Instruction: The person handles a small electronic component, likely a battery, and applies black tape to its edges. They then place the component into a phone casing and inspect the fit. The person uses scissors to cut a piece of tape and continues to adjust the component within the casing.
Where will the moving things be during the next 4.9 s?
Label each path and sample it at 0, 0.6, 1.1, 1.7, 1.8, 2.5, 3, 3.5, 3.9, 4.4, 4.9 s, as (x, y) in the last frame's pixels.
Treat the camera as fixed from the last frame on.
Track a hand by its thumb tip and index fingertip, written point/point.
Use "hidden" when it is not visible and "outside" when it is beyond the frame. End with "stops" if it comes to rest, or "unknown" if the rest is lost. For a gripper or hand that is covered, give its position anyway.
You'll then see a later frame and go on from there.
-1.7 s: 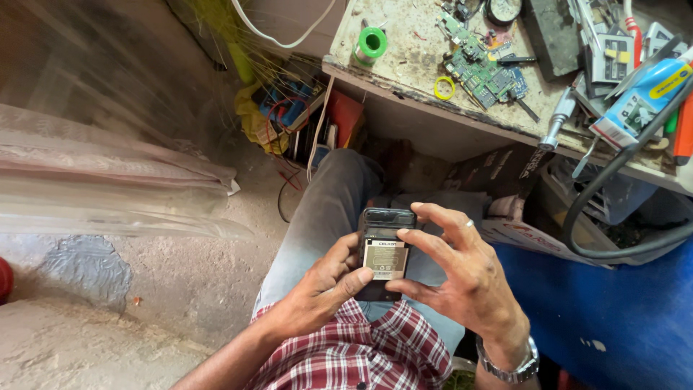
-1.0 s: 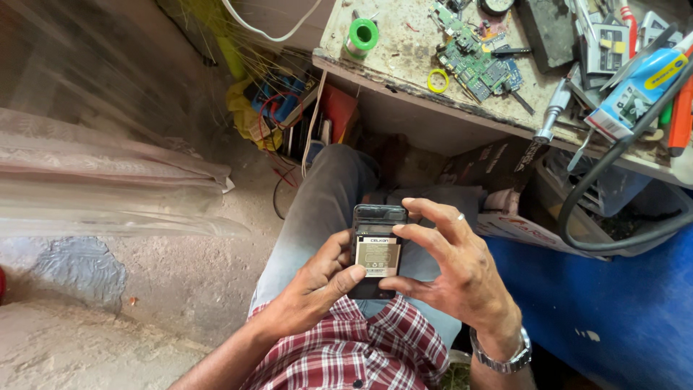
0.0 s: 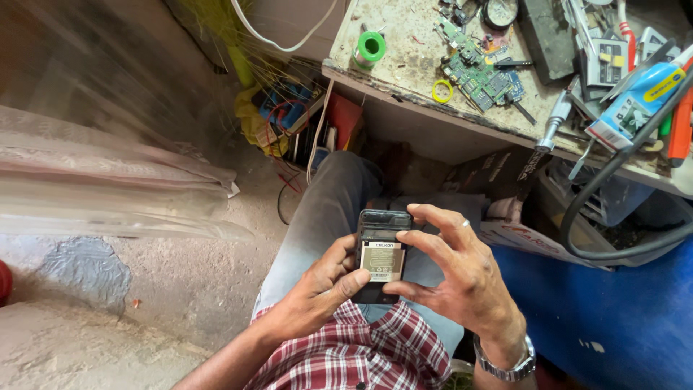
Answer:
black phone casing: (382, 257) (383, 258) (382, 259) (382, 259) (382, 259) (381, 260) (382, 259) (404, 226) (436, 78) (445, 52) (442, 55)
phone battery: (381, 261) (381, 262) (381, 263) (381, 264) (381, 264) (380, 266) (381, 264) (430, 236) (512, 159) (504, 138) (427, 202)
left hand: (362, 271)/(372, 239) (362, 272)/(370, 240) (361, 273)/(370, 241) (362, 273)/(369, 242) (362, 274)/(369, 242) (361, 275)/(368, 243) (362, 275)/(370, 242) (379, 256)/(395, 201) (428, 103)/(413, 42) (443, 76)/(429, 41) (425, 209)/(427, 201)
right hand: (386, 290)/(403, 233) (386, 291)/(403, 234) (386, 291)/(403, 234) (385, 294)/(402, 237) (386, 293)/(402, 236) (386, 293)/(402, 238) (386, 293)/(403, 236) (430, 257)/(465, 210) (498, 185)/(571, 137) (491, 159)/(561, 116) (431, 224)/(458, 179)

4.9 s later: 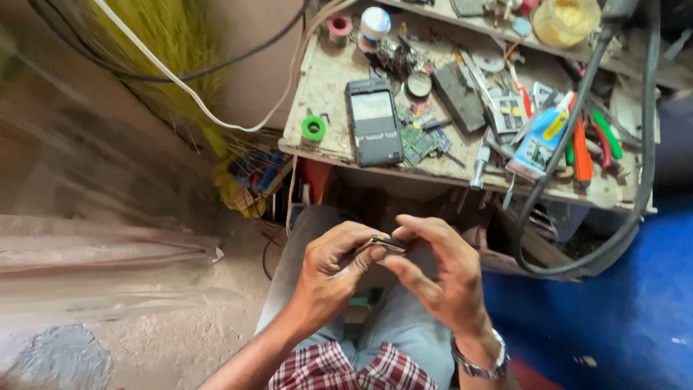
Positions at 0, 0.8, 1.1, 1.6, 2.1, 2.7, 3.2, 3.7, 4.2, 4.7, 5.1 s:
phone battery: (381, 245) (368, 257) (367, 257) (368, 258) (369, 260) (376, 260) (369, 266) (373, 268) (371, 277) (377, 287) (387, 294)
left hand: (380, 251)/(382, 243) (375, 265)/(373, 254) (373, 265)/(373, 255) (373, 266)/(375, 255) (375, 268)/(376, 256) (374, 265)/(373, 252) (365, 259)/(370, 247) (373, 263)/(373, 260) (372, 269)/(372, 264) (366, 273)/(373, 264) (376, 298)/(380, 266)
right hand: (387, 263)/(402, 223) (374, 260)/(381, 249) (376, 260)/(383, 249) (379, 260)/(383, 250) (378, 262)/(382, 252) (385, 264)/(389, 240) (387, 270)/(387, 250) (387, 278)/(396, 251) (365, 292)/(390, 260) (367, 296)/(394, 267) (376, 312)/(405, 268)

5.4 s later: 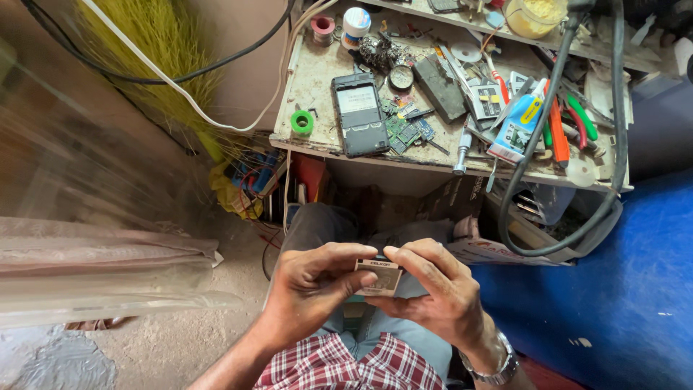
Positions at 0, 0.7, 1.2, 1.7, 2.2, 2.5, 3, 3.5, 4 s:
phone battery: (378, 277) (380, 283) (381, 286) (382, 287) (381, 292) (383, 295) (380, 294) (383, 239) (362, 137)
left hand: (369, 278)/(370, 251) (370, 285)/(370, 252) (367, 291)/(358, 263) (368, 290)/(357, 266) (367, 295)/(356, 271) (369, 298)/(359, 278) (368, 293)/(357, 272) (368, 255)/(347, 186) (322, 237)/(304, 196)
right hand: (370, 296)/(392, 250) (367, 300)/(394, 259) (366, 303)/(392, 266) (366, 304)/(392, 267) (364, 309)/(389, 271) (367, 312)/(391, 275) (366, 311)/(390, 271) (376, 255)/(405, 208) (365, 153)/(382, 96)

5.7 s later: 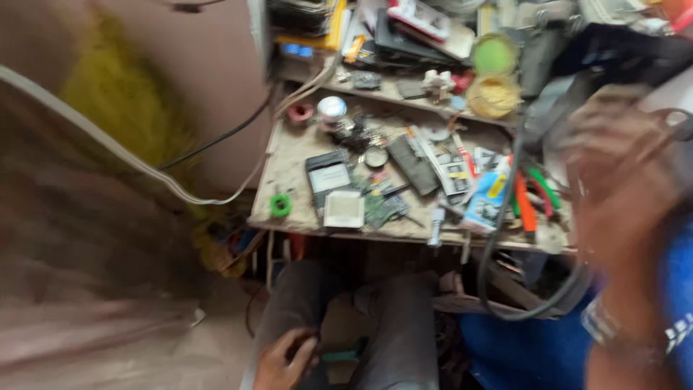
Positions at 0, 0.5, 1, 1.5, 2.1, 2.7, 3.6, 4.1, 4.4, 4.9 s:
roll of black tape: hidden (338, 377) (345, 384) (345, 386) (340, 384) outside (345, 385) (351, 384) (351, 386) (350, 389)
left hand: (305, 341)/(306, 334) outside/(326, 370) outside outside outside outside outside/(325, 387) outside/(328, 379) outside/(328, 387) outside/(326, 388)

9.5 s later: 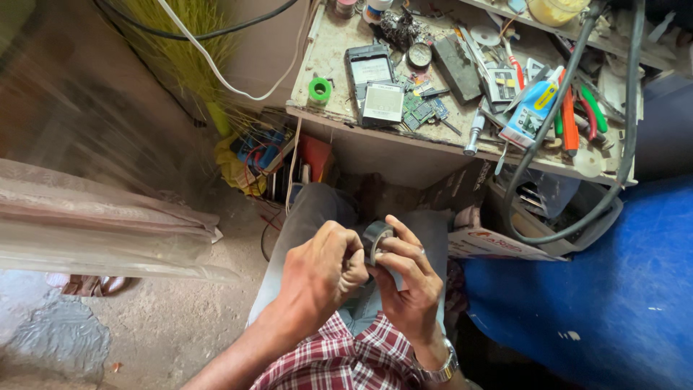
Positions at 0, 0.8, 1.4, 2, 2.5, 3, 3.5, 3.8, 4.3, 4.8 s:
roll of black tape: (377, 243) (374, 240) (372, 242) (360, 246) (361, 253) (348, 257) (336, 281) (342, 287) (350, 296) (359, 306)
black-handled scissors: hidden hidden hidden hidden hidden hidden outside outside (604, 179) (470, 290)
left hand: (363, 257)/(354, 246) (353, 258)/(349, 231) (358, 256)/(350, 246) (358, 250)/(348, 229) (356, 251)/(355, 238) (348, 246)/(350, 234) (334, 263)/(337, 258) (355, 289)/(355, 287) (346, 322)/(343, 318) (356, 287)/(354, 280)
right hand: (369, 264)/(378, 257) (365, 264)/(376, 254) (363, 265)/(372, 254) (364, 271)/(367, 259) (359, 272)/(365, 266) (349, 276)/(354, 259) (550, 281)/(546, 269) outside outside (469, 343)/(459, 300)

